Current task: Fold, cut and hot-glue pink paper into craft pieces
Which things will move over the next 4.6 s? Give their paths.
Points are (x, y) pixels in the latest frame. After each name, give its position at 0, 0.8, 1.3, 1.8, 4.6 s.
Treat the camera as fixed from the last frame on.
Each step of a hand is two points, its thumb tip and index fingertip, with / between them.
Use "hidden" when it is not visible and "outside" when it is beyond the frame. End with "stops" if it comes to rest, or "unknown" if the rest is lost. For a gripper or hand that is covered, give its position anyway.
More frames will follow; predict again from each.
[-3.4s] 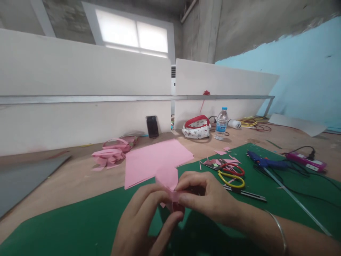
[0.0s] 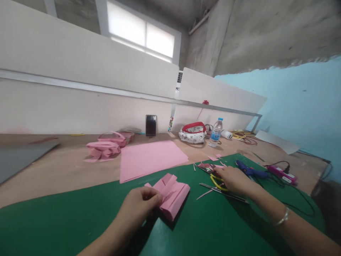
folded pink paper craft piece: (170, 196) (170, 198) (171, 205) (171, 207) (175, 197)
yellow-handled scissors: (215, 179) (208, 211) (193, 214) (191, 214) (211, 181)
blue hot glue gun: (250, 172) (250, 172) (250, 172) (250, 172) (199, 214)
left hand: (163, 198)/(159, 206) (163, 198)/(158, 206) (165, 202)/(159, 210) (165, 205)/(160, 212) (165, 220)/(161, 222)
right hand: (222, 182)/(216, 175) (205, 235)/(194, 211) (181, 224)/(185, 224) (179, 223)/(180, 225) (207, 233)/(197, 231)

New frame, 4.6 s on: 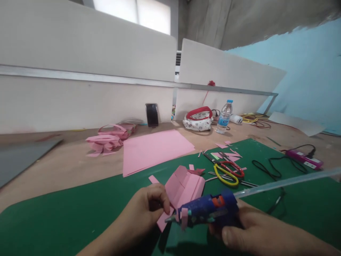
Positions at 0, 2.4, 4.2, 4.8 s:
folded pink paper craft piece: (182, 191) (184, 192) (173, 186) (173, 189)
blue hot glue gun: (210, 211) (253, 151) (262, 156) (262, 156)
right hand: (222, 239)/(209, 229) (236, 150)/(227, 147) (184, 191)/(186, 188) (182, 198)/(183, 194)

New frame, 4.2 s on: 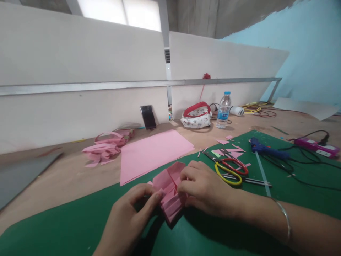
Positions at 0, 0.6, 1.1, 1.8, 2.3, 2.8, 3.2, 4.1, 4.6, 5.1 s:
folded pink paper craft piece: (170, 192) (169, 197) (165, 196) (164, 198) (161, 202) (168, 198) (170, 197) (171, 199) (164, 199) (162, 197)
right hand: (181, 197)/(184, 193) (180, 206)/(181, 200) (175, 206)/(179, 207) (174, 209)/(179, 214) (173, 215)/(172, 219) (186, 194)/(178, 186) (187, 197)/(180, 195) (183, 200)/(169, 189) (179, 204)/(163, 180) (177, 201)/(167, 188)

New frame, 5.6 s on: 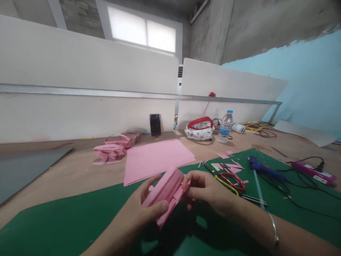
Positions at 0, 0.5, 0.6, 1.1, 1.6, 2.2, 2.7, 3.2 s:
folded pink paper craft piece: (168, 194) (163, 197) (163, 197) (169, 202) (172, 205) stops
blue hot glue gun: (264, 169) (264, 169) (264, 169) (271, 151) (218, 196) (208, 193) (206, 190) (213, 186)
right hand: (182, 194)/(185, 190) (256, 151)/(246, 148) (259, 160)/(257, 156) (262, 161)/(257, 160) (222, 217)/(217, 213) (210, 214)/(210, 209) (210, 212)/(215, 207) (218, 206)/(224, 205)

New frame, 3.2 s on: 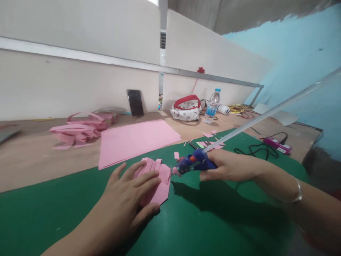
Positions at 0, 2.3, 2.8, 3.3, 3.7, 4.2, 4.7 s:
blue hot glue gun: (196, 162) (208, 147) (253, 113) (235, 137) (239, 138) stops
left hand: (163, 204)/(165, 180) (155, 207)/(159, 196) unknown
right hand: (199, 180)/(205, 178) (210, 160)/(212, 166) (246, 122)/(247, 121) (227, 130)/(222, 128) (177, 176)/(158, 166) (161, 166)/(164, 162) (163, 169)/(173, 168)

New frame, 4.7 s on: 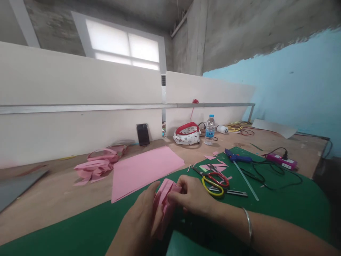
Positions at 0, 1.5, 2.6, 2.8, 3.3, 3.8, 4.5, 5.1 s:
folded pink paper craft piece: (165, 204) (171, 201) (172, 198) (171, 197) (174, 196) (174, 193) (169, 203) (169, 203)
left hand: (164, 202)/(165, 189) (171, 204)/(170, 194) (167, 207)/(164, 207) (164, 211)/(164, 202) (167, 213)/(169, 201) (166, 206)/(167, 192) (172, 220)/(164, 182) (177, 209)/(172, 185)
right hand: (170, 197)/(178, 194) (174, 192)/(171, 185) (174, 195)/(171, 189) (176, 193)/(172, 188) (178, 190)/(174, 185) (177, 187)/(175, 185) (178, 206)/(167, 179) (171, 206)/(167, 184)

